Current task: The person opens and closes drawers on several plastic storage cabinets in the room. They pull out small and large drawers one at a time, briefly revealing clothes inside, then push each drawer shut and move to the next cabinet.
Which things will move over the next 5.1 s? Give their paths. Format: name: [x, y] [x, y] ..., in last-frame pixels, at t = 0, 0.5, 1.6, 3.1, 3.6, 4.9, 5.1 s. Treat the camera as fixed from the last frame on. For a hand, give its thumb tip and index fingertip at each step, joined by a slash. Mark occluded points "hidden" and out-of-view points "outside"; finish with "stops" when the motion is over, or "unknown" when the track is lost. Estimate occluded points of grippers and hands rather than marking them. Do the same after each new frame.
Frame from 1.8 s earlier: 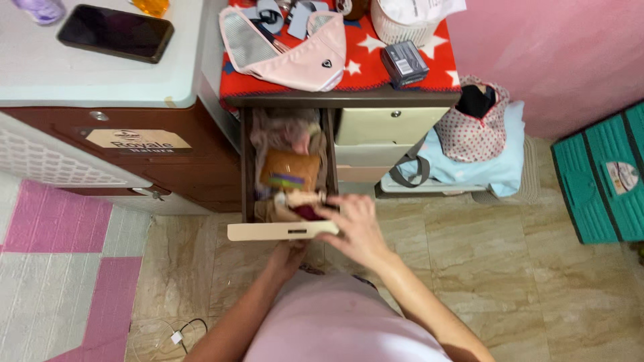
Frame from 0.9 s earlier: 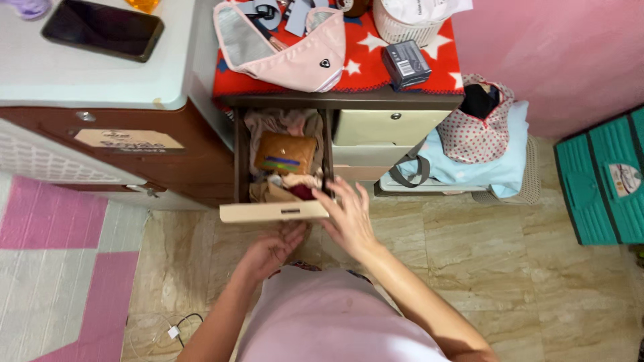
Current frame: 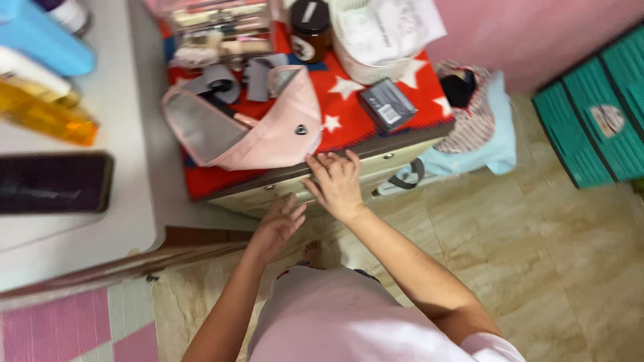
cream drawer with mesh pouch: [382, 164] [377, 169] [414, 260] [354, 185] hidden hidden hidden
left hand: [291, 223]/[284, 195] [315, 225]/[320, 198] [377, 294]/[351, 245] [364, 230]/[373, 222] [477, 242]/[491, 233] outside outside
right hand: [305, 181]/[309, 156] [393, 168]/[359, 170] [410, 266]/[388, 262] [376, 195]/[375, 192] [541, 247]/[536, 242] outside outside

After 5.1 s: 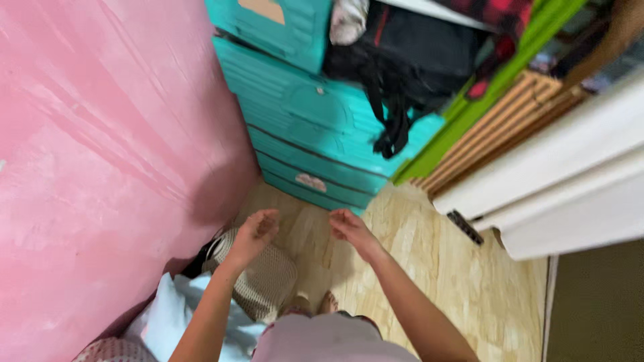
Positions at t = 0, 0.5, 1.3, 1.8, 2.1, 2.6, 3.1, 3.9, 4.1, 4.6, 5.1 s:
small teal drawer with beige label: [267, 25] [267, 25] [248, 62] [224, 113] [221, 108] [230, 68] [263, 26] [264, 13] stops
wide teal drawer with mixed clothes: [317, 107] [317, 107] [317, 107] [317, 107] [317, 107] [317, 107] [317, 107] [317, 107] [317, 107] [320, 133] [302, 170]
left hand: [276, 230]/[277, 213] [263, 61]/[264, 64] [248, 71]/[257, 73] [226, 123]/[236, 126] [224, 122]/[234, 124] [233, 85]/[242, 90] [264, 44]/[274, 51] [269, 94]/[265, 100] [293, 123]/[303, 135] [297, 132]/[317, 139] [280, 172]/[300, 178]
right hand: [333, 220]/[331, 216] [335, 202]/[332, 196] [325, 207]/[324, 201] [297, 199]/[293, 191] [304, 191]/[301, 183] [350, 57]/[347, 31] [376, 56]/[376, 42] [372, 63]/[377, 27] [376, 65]/[389, 26] [376, 63]/[376, 41] [353, 158]/[372, 117]

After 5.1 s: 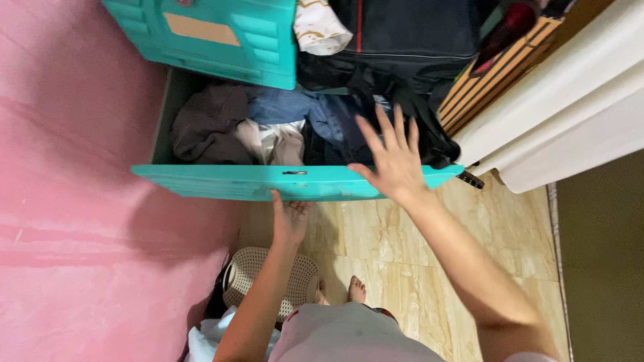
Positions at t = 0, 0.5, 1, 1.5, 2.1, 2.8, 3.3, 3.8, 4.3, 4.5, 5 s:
black bag with red stripe: [397, 40] [397, 40] [397, 40] [393, 45] [399, 45] [401, 49] [401, 53] [409, 47] [407, 50] [412, 49] [404, 45]
left hand: [272, 192]/[295, 190] [267, 194]/[291, 188] [268, 194]/[290, 188] [272, 192]/[295, 187] [272, 194]/[293, 192] [376, 95]/[356, 94] [386, 106]/[396, 109] [382, 113]/[389, 87] [377, 70]/[392, 37] [384, 37]/[393, 13] [381, 48]/[388, 26]
right hand: [353, 168]/[363, 118] [423, 145]/[457, 110] [365, 144]/[368, 127] [350, 130]/[374, 111] [394, 58]/[392, 49] [388, 168]/[377, 141] [398, 161]/[406, 154] [380, 99]/[392, 66] [399, 133]/[395, 125] [417, 103]/[421, 88] [393, 37]/[393, 33]

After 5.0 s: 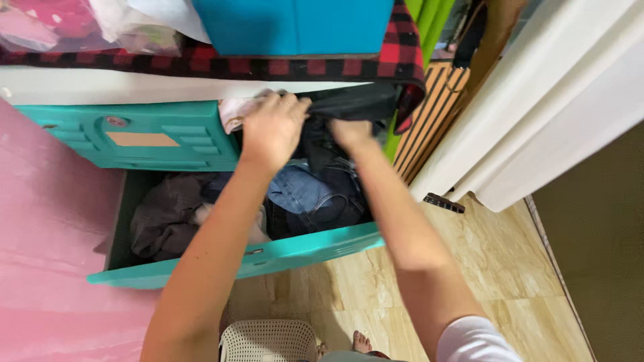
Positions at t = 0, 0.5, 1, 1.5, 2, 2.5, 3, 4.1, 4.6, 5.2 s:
wide teal drawer with mixed clothes: [254, 260] [254, 260] [254, 260] [254, 260] [256, 253] [258, 211] [254, 192] stops
black bag with red stripe: [327, 116] [325, 115] [326, 118] [321, 128] stops
left hand: [305, 123]/[306, 105] [307, 138]/[312, 115] [303, 135]/[310, 119] [296, 170]/[310, 140] [224, 263]/[158, 268] [233, 213]/[175, 213] [219, 208]/[182, 181] [243, 194]/[224, 178] [233, 198]/[220, 182] [258, 228]/[265, 228]
right hand: [324, 106]/[324, 102] [338, 122]/[340, 111] [320, 150]/[325, 134] [335, 176]/[336, 158] [321, 247]/[320, 223] [325, 202]/[325, 182] [318, 181]/[321, 184] [281, 189]/[281, 173] [284, 181]/[281, 170] [300, 249]/[294, 245]

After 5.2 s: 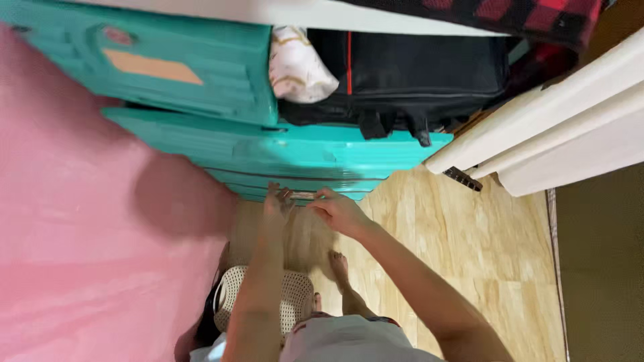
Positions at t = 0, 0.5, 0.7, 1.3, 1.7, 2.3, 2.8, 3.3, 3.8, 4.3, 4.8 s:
wide teal drawer with khaki and navy clothes: [294, 173] [293, 175] [290, 179] [284, 245] [284, 249] [285, 220] [291, 174] [284, 167] stops
wide teal drawer with gray clothes: [300, 185] [300, 185] [300, 185] [300, 185] [300, 185] [300, 185] [300, 185] [300, 185] [300, 185] [295, 188] [293, 219]
left hand: [271, 177]/[277, 178] [267, 172]/[285, 168] [267, 186]/[286, 184] [268, 244]/[290, 232] [251, 251]/[264, 243] [250, 246]/[241, 219] [253, 192]/[245, 171] [263, 202]/[260, 187] [267, 265]/[267, 254] [269, 283]/[271, 272] [276, 300]/[276, 287]
right hand: [318, 211]/[312, 206] [330, 217]/[322, 212] [339, 211]/[329, 197] [342, 256]/[344, 240] [341, 263]/[339, 250] [344, 234]/[330, 224] [343, 190]/[332, 174] [328, 201]/[323, 192] [325, 175]/[301, 174] [334, 182]/[310, 175] [325, 215]/[314, 211]

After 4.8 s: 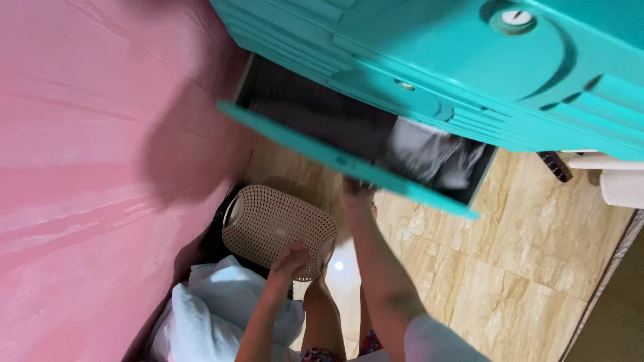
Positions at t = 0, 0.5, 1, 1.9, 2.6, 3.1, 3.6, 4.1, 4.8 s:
wide teal drawer with gray clothes: [345, 161] [332, 192] [353, 137] [374, 111] stops
wide teal drawer with brand sticker: [354, 125] [354, 125] [354, 125] [354, 125] [354, 125] [354, 125] [353, 119] [328, 172] [325, 177]
left hand: [301, 255]/[303, 238] [302, 257]/[304, 240] [296, 246]/[299, 228] [320, 252]/[322, 237] [357, 185]/[356, 177] [347, 127]/[350, 123] [339, 108]/[353, 105] [318, 168]/[330, 164] [314, 177]/[321, 171]
right hand: [389, 169]/[375, 158] [354, 185]/[333, 174] [376, 122]/[336, 113] [431, 133]/[414, 131] [411, 158]/[415, 136] [408, 114]/[412, 103] [404, 115]/[414, 90] [399, 119]/[416, 98] [417, 113]/[425, 101]

